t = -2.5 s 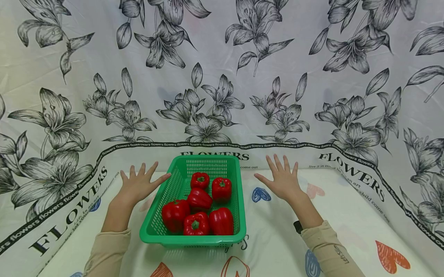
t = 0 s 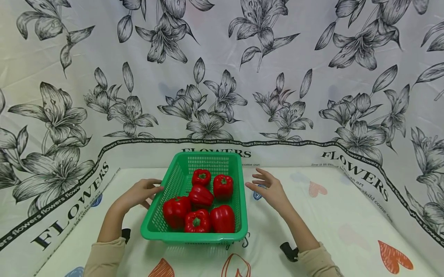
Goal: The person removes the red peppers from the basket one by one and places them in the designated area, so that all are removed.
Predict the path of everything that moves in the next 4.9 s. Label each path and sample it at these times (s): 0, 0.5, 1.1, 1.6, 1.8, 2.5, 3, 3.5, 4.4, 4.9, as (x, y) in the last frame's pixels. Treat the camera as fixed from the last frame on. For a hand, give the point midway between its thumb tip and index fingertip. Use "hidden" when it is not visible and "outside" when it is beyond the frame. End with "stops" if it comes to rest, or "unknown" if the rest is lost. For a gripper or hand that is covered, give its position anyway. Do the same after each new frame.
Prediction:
right hand: (248, 177) (237, 180) (228, 184) (215, 190) (211, 193) (200, 204) (196, 212) (193, 215) (192, 221) (192, 221)

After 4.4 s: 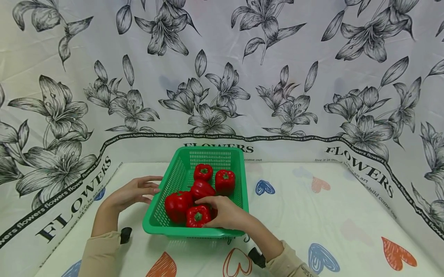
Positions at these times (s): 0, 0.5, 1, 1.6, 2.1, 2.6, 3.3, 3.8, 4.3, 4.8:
red bell pepper: (198, 217) (198, 217) (198, 217) (198, 213) (199, 208) (202, 203) (214, 192) (220, 185) (227, 180) (237, 176)
right hand: (193, 217) (193, 217) (193, 217) (192, 213) (195, 206) (199, 201) (210, 189) (218, 184) (226, 179) (236, 175)

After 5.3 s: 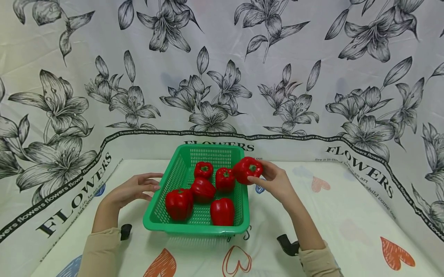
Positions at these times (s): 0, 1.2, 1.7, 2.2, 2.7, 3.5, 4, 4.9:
red bell pepper: (248, 171) hidden (268, 181) stops

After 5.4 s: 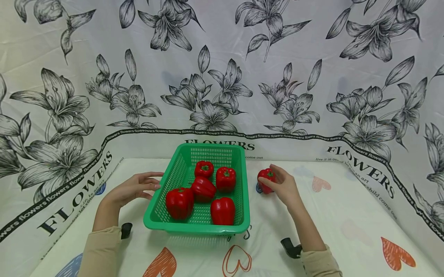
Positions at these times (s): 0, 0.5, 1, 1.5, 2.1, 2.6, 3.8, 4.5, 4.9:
right hand: (262, 172) (251, 173) (241, 177) (229, 180) (212, 183) (201, 185) (182, 198) (179, 194) (178, 194)

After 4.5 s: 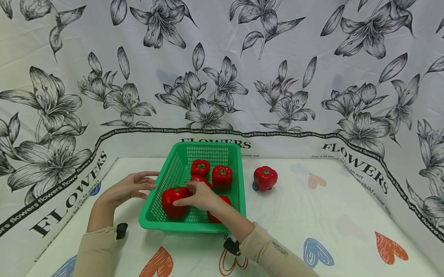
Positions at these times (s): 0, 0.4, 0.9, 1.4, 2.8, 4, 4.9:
red bell pepper: (176, 202) (176, 202) (173, 209) (174, 209) (173, 209) (184, 192) (222, 167)
right hand: (175, 194) (173, 194) (173, 199) (173, 201) (172, 202) (187, 182) (228, 161)

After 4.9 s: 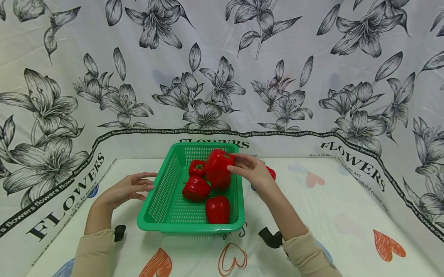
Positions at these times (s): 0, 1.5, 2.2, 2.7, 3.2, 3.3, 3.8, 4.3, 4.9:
red bell pepper: (220, 168) (272, 152) (286, 159) (288, 168) (288, 173) stops
right hand: (226, 161) (281, 150) (294, 157) (295, 166) (293, 170) (292, 171) (292, 172) (292, 173) (294, 170)

